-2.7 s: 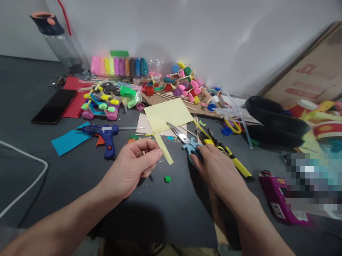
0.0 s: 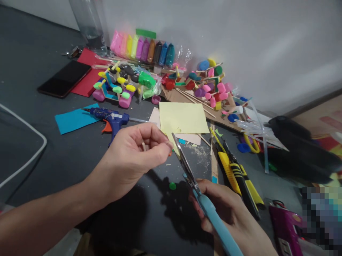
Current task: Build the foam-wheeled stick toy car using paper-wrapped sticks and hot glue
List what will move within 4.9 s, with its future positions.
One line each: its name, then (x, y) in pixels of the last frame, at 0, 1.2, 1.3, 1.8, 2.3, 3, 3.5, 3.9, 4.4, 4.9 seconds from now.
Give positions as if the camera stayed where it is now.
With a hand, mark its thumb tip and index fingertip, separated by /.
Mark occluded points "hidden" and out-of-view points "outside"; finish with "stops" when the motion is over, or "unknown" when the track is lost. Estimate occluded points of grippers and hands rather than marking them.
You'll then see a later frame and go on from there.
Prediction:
blue-handled scissors: (199, 196) (199, 190) (199, 190) (197, 187) (194, 185) (193, 184) (194, 185) (201, 152) (204, 153) (204, 153)
yellow paper strip: (172, 143) (174, 143) (174, 143) (173, 142) (173, 143) (173, 143) (163, 129) (201, 163) stops
thin yellow paper offcut: hidden hidden hidden hidden hidden hidden (174, 151) (183, 168) (193, 209) (194, 219)
short wooden stick: (144, 146) (144, 147) (144, 146) (144, 146) (145, 147) (146, 147) (147, 148) (155, 154) (169, 187) (171, 195)
left hand: (169, 148)/(170, 150) (172, 149)/(164, 152) (173, 149)/(163, 152) (172, 150)/(163, 153) (173, 150)/(167, 153) (172, 150)/(166, 155) (172, 151)/(165, 156) (179, 161)/(171, 166) (187, 204)/(182, 209) (188, 215)/(182, 216)
right hand: (191, 214)/(194, 208) (192, 207)/(197, 210) (191, 206)/(196, 209) (187, 201)/(196, 210) (184, 197)/(194, 206) (186, 197)/(197, 210) (184, 198)/(195, 208) (202, 166)/(203, 167) (197, 182)/(195, 182) (196, 178)/(198, 186)

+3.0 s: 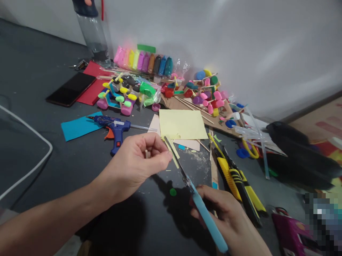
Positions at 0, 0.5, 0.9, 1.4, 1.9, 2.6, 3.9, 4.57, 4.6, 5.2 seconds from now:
blue-handled scissors: (192, 190) (194, 190) (200, 157) (204, 159) stops
yellow paper strip: (173, 149) (163, 135) (199, 168) stops
thin yellow paper offcut: hidden (173, 157) (180, 173) (190, 213) (191, 222) (188, 201) (178, 190) (184, 193) (185, 193) (191, 196)
short wooden stick: (146, 154) (147, 154) (155, 159) (169, 192) (170, 200) (166, 187) (176, 196) (183, 196) (183, 196) (190, 196)
left hand: (171, 156)/(166, 161) (171, 157)/(165, 162) (178, 167)/(170, 171) (186, 209)/(181, 214) (187, 220)/(181, 222) (185, 199)/(176, 201) (190, 169)/(202, 179) (199, 194)/(196, 184) (197, 196)/(194, 188) (194, 192)/(187, 198)
right hand: (185, 203)/(197, 216) (184, 204)/(195, 215) (202, 172)/(202, 173) (195, 187)/(193, 187) (195, 183)/(197, 191) (186, 187)/(190, 198) (179, 190)/(178, 195) (187, 195)/(192, 205) (188, 195)/(193, 204) (190, 195)/(193, 201)

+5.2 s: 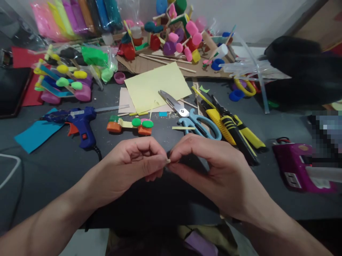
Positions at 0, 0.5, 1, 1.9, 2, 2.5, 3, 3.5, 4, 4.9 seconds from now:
blue-handled scissors: (189, 117) (189, 117) (189, 117) (189, 117) (189, 117) (189, 117) (189, 117) (189, 117) (189, 116) (188, 144)
yellow paper strip: (183, 128) (183, 128) (183, 128) (181, 127) (181, 128) (178, 126) (155, 139) (152, 134) (147, 136) (131, 127)
thin yellow paper offcut: (169, 161) (155, 155) stops
short wooden stick: (166, 162) (157, 145) (157, 144) (158, 144) (152, 139) hidden hidden hidden (123, 133) (104, 130)
left hand: (169, 156)/(165, 165) (158, 139)/(158, 147) (159, 144)/(158, 145) (161, 143)/(158, 147) (159, 138)/(155, 142) (171, 150)/(162, 157) (169, 138)/(161, 151) (164, 133)/(150, 145) (152, 130)/(140, 139) (133, 122)/(124, 133)
right hand: (169, 160)/(173, 166) (171, 147)/(170, 152) (162, 157)/(163, 160) (182, 130)/(182, 126) (182, 131)/(184, 124) (184, 124)/(182, 129) (168, 145)/(162, 148) (162, 154)/(158, 145) (189, 134)/(198, 127) (183, 171)/(181, 150)

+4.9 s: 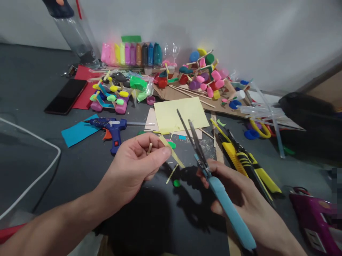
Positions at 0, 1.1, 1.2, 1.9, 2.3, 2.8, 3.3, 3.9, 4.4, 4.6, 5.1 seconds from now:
blue-handled scissors: (207, 173) (234, 149) (225, 150) (235, 148) (222, 153) (223, 154) (210, 172) (183, 176) stops
yellow paper strip: (173, 152) (187, 175) (187, 172) (202, 188) (203, 193) (202, 203) (173, 145) (160, 138) (158, 136) (154, 132) (154, 133)
short wooden stick: (150, 149) (166, 166) (165, 164) (171, 177) (175, 184) hidden hidden (132, 148) stops
left hand: (172, 147)/(165, 155) (188, 172)/(179, 178) (186, 168)/(179, 175) (192, 180)/(188, 196) (200, 191)/(188, 200) (204, 196)/(190, 201) (180, 148)/(167, 153) (167, 136)/(153, 147) (164, 140)/(150, 148) stops
right hand: (200, 198)/(199, 177) (194, 180)/(197, 174) (192, 182)/(196, 175) (207, 180)/(206, 173) (199, 182)/(202, 176) (197, 182)/(202, 175) (194, 191)/(197, 178) (178, 191)/(185, 187) (178, 189)/(185, 190) (178, 189)/(185, 191) (180, 189)/(188, 195)

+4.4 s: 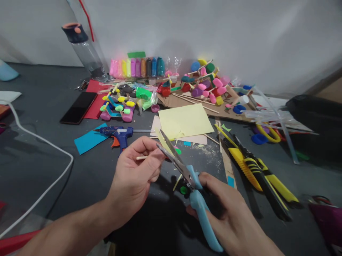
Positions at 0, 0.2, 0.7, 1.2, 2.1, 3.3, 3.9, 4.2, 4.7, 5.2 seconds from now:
blue-handled scissors: (191, 183) (191, 183) (191, 185) (192, 186) (192, 187) (195, 184) (194, 185) (195, 185) (197, 185) (211, 159)
yellow paper strip: (164, 144) (160, 140) (160, 141) (159, 140) (158, 140) (164, 146) (169, 148) (171, 149) (171, 150) (175, 153)
short wooden stick: (142, 157) (140, 157) (141, 158) (140, 161) (140, 160) (142, 160) (146, 162) (148, 164) (150, 164) (152, 165)
left hand: (170, 147)/(157, 156) (169, 147)/(155, 154) (169, 146)/(156, 156) (168, 145)/(154, 156) (170, 146)/(154, 154) (172, 145)/(160, 155) (179, 150)/(163, 157) (182, 151)/(165, 159) (182, 152)/(165, 162) (181, 159)/(169, 166)
right hand: (185, 196)/(193, 198) (186, 196)/(193, 199) (188, 197)/(195, 202) (189, 196)/(196, 206) (190, 195)/(197, 203) (195, 195)/(199, 208) (192, 194)/(198, 203) (193, 196)/(197, 204) (195, 193)/(200, 207) (212, 171)/(214, 174)

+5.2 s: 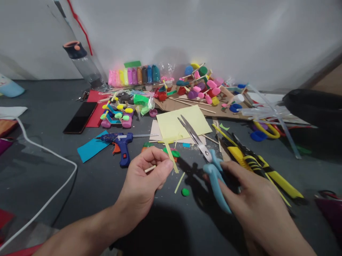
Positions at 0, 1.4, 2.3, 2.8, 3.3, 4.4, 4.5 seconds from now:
yellow paper strip: (171, 156) (210, 182) (188, 192) (179, 186) (181, 192) (199, 184) (199, 187)
short wooden stick: (150, 169) (178, 180) (187, 184) (182, 181) (184, 186) (190, 178) (191, 180)
left hand: (177, 160)/(167, 168) (187, 189)/(192, 172) (192, 196)/(202, 167) (189, 176)/(197, 163) (193, 175)/(200, 163) (196, 178)/(193, 179) (196, 179)/(193, 182)
right hand: (211, 171)/(213, 174) (213, 168)/(213, 170) (196, 187)/(191, 189) (185, 188)/(186, 197) (185, 190)/(183, 196) (203, 186)/(195, 188) (204, 187)/(193, 187)

